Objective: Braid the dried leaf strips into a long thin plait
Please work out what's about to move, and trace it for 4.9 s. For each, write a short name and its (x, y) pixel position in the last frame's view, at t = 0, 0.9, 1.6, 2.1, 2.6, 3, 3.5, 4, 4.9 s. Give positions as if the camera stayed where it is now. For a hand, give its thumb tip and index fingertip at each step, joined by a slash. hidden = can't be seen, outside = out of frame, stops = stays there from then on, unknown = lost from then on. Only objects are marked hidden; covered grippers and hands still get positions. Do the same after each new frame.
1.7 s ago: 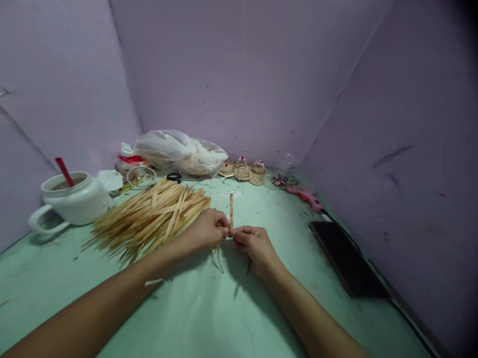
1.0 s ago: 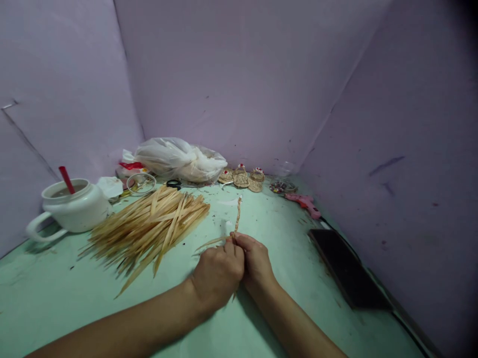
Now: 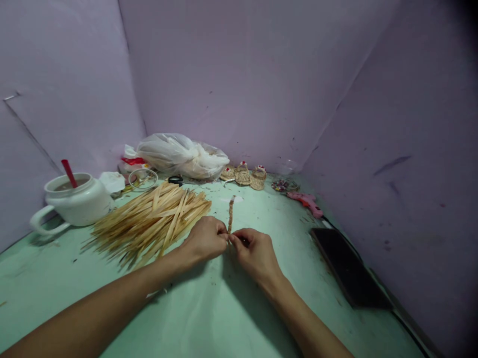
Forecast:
thin braided leaf plait: (229, 227) (227, 224) (248, 246) (250, 249) (232, 229) stops
left hand: (224, 237)/(222, 246) (220, 239)/(224, 243) (244, 259)/(235, 273) (239, 264)/(235, 279) (232, 236)/(231, 245) (232, 240)/(239, 244) (227, 238)/(227, 245) (184, 204)/(183, 208) (185, 199)/(179, 206)
right hand: (232, 238)/(228, 241) (226, 276)/(222, 278) (244, 227)/(242, 233) (252, 222)/(250, 230) (233, 238)/(230, 243) (231, 240)/(238, 249) (235, 236)/(237, 243) stops

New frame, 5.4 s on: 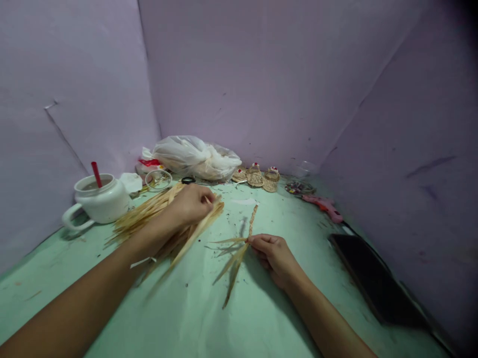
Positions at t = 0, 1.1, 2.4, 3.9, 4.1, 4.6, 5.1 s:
long dried leaf strip: (190, 240) (203, 253) (277, 309) hidden (283, 329) (280, 315) (271, 314)
left hand: (211, 207)/(214, 207) (231, 247)/(240, 248) (248, 248)/(242, 258) unknown

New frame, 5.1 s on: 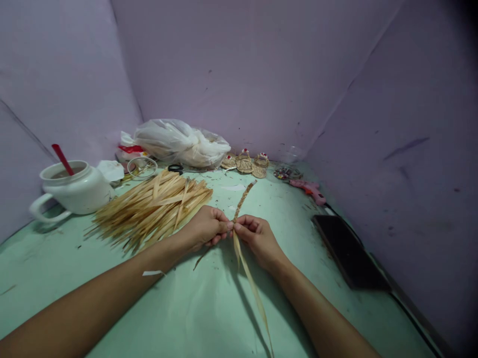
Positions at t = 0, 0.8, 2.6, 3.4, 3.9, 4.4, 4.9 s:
thin braided leaf plait: (237, 212) (242, 212) (250, 225) (241, 219) (242, 217) (241, 216) (243, 213)
long dried leaf strip: (254, 288) hidden (268, 306) (287, 298) (281, 293) (277, 294) (264, 293)
left hand: (234, 227)/(228, 231) (232, 227)/(233, 236) (242, 241)/(234, 251) (237, 232)/(236, 237) (237, 232)/(237, 238) (234, 232)/(233, 239) (228, 227)/(226, 232)

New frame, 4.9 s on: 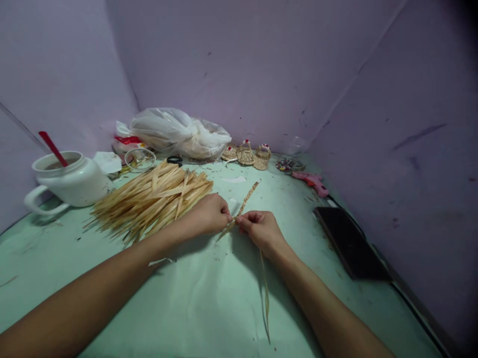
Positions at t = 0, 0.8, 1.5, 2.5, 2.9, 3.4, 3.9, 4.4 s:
thin braided leaf plait: (243, 205) (244, 202) (238, 198) (235, 198) (249, 203) stops
long dried leaf strip: (265, 283) (250, 281) (263, 287) (224, 266) (223, 271) (225, 277) (222, 272) (211, 273)
left hand: (229, 219)/(227, 224) (237, 214)/(236, 210) (231, 221)/(229, 228) (227, 214)/(230, 217) (235, 218)/(236, 223) (237, 221)/(239, 227) stops
right hand: (236, 219)/(237, 227) (237, 216)/(239, 218) (236, 219)/(229, 215) (231, 225)/(235, 232) (238, 214)/(240, 221) (234, 223)/(237, 227) (239, 223)/(237, 233) (234, 221)/(237, 228)

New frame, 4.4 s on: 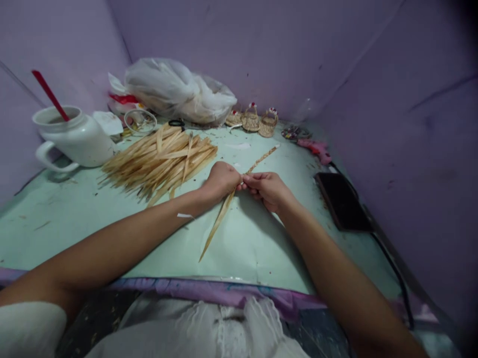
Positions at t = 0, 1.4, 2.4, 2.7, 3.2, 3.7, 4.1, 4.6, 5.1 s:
thin braided leaf plait: (255, 164) (226, 167) (241, 161) (242, 158) (243, 156) stops
long dried leaf strip: (218, 221) (226, 233) (217, 223) (217, 221) (215, 220) (213, 215) (211, 213) (208, 213) (208, 217)
long dried leaf strip: hidden hidden hidden hidden (193, 170) (207, 192) (200, 197) (198, 199) (197, 210)
left hand: (242, 182)/(243, 185) (230, 162)/(228, 163) (214, 149)/(211, 155) (191, 134)/(184, 142) (213, 155)/(218, 158) (228, 178)/(234, 178) (240, 173)/(229, 185) (234, 178)/(230, 183) (238, 176)/(230, 184)
right hand: (240, 178)/(242, 185) (232, 183)/(233, 193) (239, 172)/(238, 178) (240, 170)/(238, 176) (240, 170)/(238, 174) (241, 169)/(240, 174) (241, 169)/(239, 173) (239, 171)/(240, 175) (241, 171)/(242, 178)

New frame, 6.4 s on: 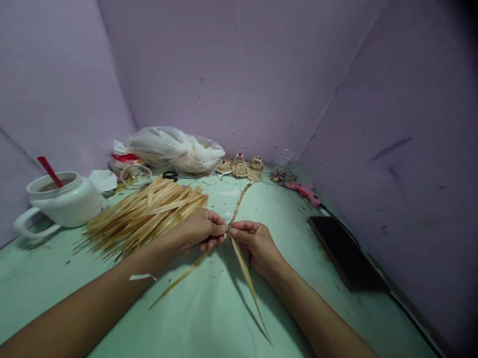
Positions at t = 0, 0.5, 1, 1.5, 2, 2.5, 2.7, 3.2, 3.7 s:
thin braided leaf plait: (237, 208) (234, 210) (228, 212) (235, 216) (231, 214) (232, 217) (233, 214) (247, 218) (244, 214)
long dried leaf strip: (250, 283) (253, 288) (246, 277) (260, 279) (273, 281) (255, 268) (248, 264) (269, 284) hidden
long dried leaf strip: (183, 275) (182, 277) (183, 275) (183, 291) (191, 289) (218, 288) (229, 288) (226, 300) (209, 275)
left hand: (229, 230)/(226, 234) (228, 234)/(223, 236) (224, 241)/(219, 245) (224, 239)/(222, 246) (223, 234)/(222, 238) unknown
right hand: (228, 231)/(233, 229) (228, 237)/(233, 233) (227, 240)/(227, 240) (233, 239)/(232, 242) (229, 253)/(218, 248) (213, 265)/(212, 267) (235, 228)/(235, 233) (226, 233)/(233, 244) (233, 228)/(236, 239)

